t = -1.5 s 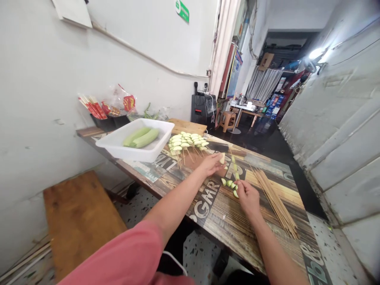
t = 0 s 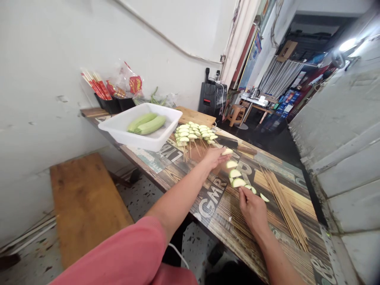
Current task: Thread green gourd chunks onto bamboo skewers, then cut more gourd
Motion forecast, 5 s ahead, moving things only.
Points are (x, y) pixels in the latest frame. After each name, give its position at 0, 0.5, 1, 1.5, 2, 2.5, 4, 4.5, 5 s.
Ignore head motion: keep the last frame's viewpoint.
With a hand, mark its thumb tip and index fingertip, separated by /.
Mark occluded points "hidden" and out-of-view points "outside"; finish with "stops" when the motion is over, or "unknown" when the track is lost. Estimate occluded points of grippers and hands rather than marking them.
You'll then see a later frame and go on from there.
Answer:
green gourd chunk: (227, 151) (227, 151) (226, 152) (227, 152) (227, 152) (228, 155) (231, 155) (233, 157) (232, 159)
left hand: (226, 148)/(227, 149) (226, 148)/(226, 149) (227, 148)/(226, 149) (226, 149)/(226, 150) (228, 149)/(226, 149) (229, 152)/(229, 153) (230, 150)/(233, 154) (233, 153)/(234, 155) (232, 155)/(235, 156)

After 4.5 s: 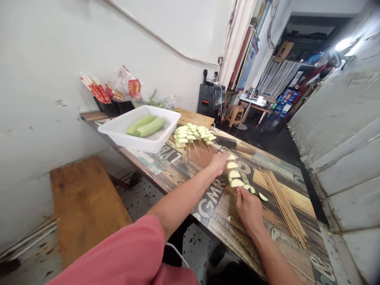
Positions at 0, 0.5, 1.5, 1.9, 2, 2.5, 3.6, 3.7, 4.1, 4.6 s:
bamboo skewer loaded with gourd chunks: (235, 174) (234, 175) (246, 170) (213, 141) (205, 135) (205, 136) hidden hidden hidden hidden
green gourd chunk: (231, 158) (231, 159) (244, 154) (207, 132) (202, 130) hidden hidden hidden hidden hidden
thin bamboo skewer: hidden hidden hidden hidden hidden hidden hidden hidden (281, 195) (287, 188)
left hand: (231, 153)/(233, 155) (230, 155)/(233, 156) (231, 161)/(230, 168) (242, 176)/(240, 173) unknown
right hand: (238, 190)/(235, 192) (238, 190)/(235, 193) (248, 186)/(246, 185) (220, 149)/(221, 156) (211, 140)/(212, 146) (215, 139)/(217, 142) (283, 198)/(279, 204) (283, 198)/(279, 204) (285, 198)/(282, 202) (288, 197)/(285, 193)

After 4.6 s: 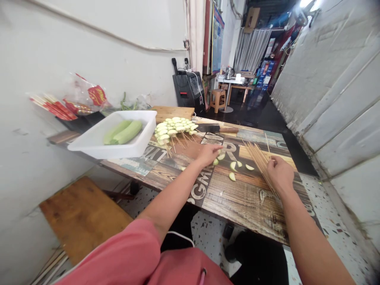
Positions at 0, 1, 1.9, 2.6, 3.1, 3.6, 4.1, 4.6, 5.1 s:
thin bamboo skewer: (270, 154) (233, 173) (233, 177) (233, 176) (233, 176) (232, 176) (232, 177) stops
green gourd chunk: (221, 150) (216, 140) stops
left hand: (218, 153)/(224, 148) (216, 140)/(214, 139) (215, 141)/(216, 140) (216, 141)/(216, 141) (216, 141)/(217, 141) (216, 141)/(217, 141) (217, 141)/(217, 141) stops
right hand: (271, 160)/(269, 158) (228, 165)/(226, 161) (228, 168)/(225, 163) (227, 167)/(225, 164) (227, 168)/(226, 164) (227, 168)/(226, 164) (227, 168)/(225, 164) (225, 166)/(222, 164) (222, 166)/(220, 165)

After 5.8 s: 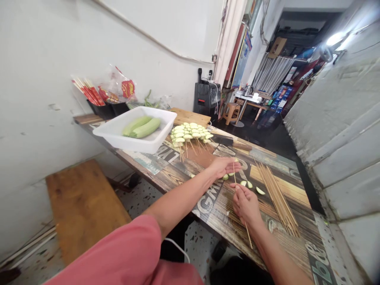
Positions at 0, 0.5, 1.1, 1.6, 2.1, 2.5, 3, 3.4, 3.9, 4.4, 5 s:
thin bamboo skewer: (239, 198) (243, 198) (248, 192) (264, 200) (268, 196) (262, 194) (248, 196) stops
green gourd chunk: (235, 160) (241, 168) (245, 165) (242, 170) (240, 166) (238, 163) (231, 156) (232, 156) (233, 156) (232, 156) (235, 159)
left hand: (236, 160)/(237, 162) (242, 167)/(243, 169) (244, 163)/(244, 166) (243, 164)/(241, 165) (235, 171)/(230, 168) (237, 163)/(236, 163) (230, 156)/(231, 155) (231, 157)/(232, 156) (232, 157)/(231, 156) (231, 157)/(232, 156) (234, 159)/(232, 158)
right hand: (235, 184)/(231, 186) (239, 181)/(236, 183) (245, 178)/(240, 181) (251, 182)/(247, 186) (262, 179)/(259, 182) (256, 179)/(251, 182) (242, 185)/(237, 182) stops

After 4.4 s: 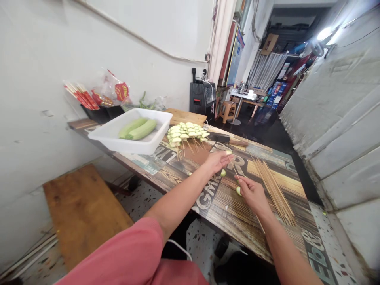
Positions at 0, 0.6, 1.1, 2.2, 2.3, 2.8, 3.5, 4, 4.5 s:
thin bamboo skewer: (245, 191) (245, 191) (242, 192) (244, 181) (242, 177) (267, 171) (247, 179) (241, 180) (241, 181)
green gourd chunk: (229, 152) (231, 155) (230, 156) (240, 161) (235, 157) (267, 160) (242, 169) (237, 172) (237, 173)
left hand: (227, 153)/(228, 152) (230, 155)/(229, 154) (230, 152)/(233, 155) (239, 157)/(248, 163) (234, 152)/(243, 157) (252, 171)/(251, 173) (228, 152)/(228, 150) (219, 148)/(221, 146) (218, 147)/(220, 147)
right hand: (238, 179)/(233, 177) (238, 177)/(233, 178) (236, 177)/(232, 179) (240, 173)/(237, 178) (238, 176)/(236, 179) (262, 170)/(257, 170) (244, 177)/(239, 178) (240, 182)/(235, 181) (240, 182)/(235, 181)

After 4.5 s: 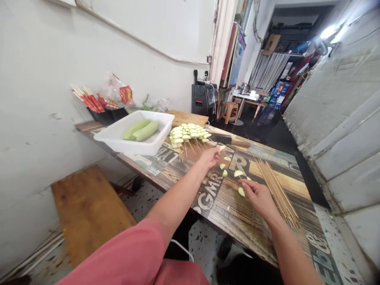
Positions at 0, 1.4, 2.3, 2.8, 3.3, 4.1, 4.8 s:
thin bamboo skewer: (243, 181) (240, 182) (237, 180) (245, 177) (266, 173) (251, 175) (242, 180)
green gourd chunk: (239, 173) (235, 174) (235, 171) (242, 169) (265, 166) (250, 167) (239, 173)
green gourd chunk: (222, 148) (225, 151) (227, 154) (241, 163) (263, 161) (248, 162) (236, 169)
green gourd chunk: (227, 159) (227, 159) (227, 159) (227, 159) (229, 158) (232, 156) (224, 148)
left hand: (220, 148)/(222, 148) (223, 147)/(224, 150) (227, 153)/(226, 153) (240, 161)/(241, 162) (230, 162)/(230, 161) (230, 157)/(231, 153) (224, 147)/(223, 146)
right hand: (242, 183)/(237, 182) (237, 183)/(231, 184) (236, 179)/(232, 181) (243, 176)/(239, 178) (262, 174)/(256, 173) (250, 176)/(245, 177) (241, 181)/(237, 183)

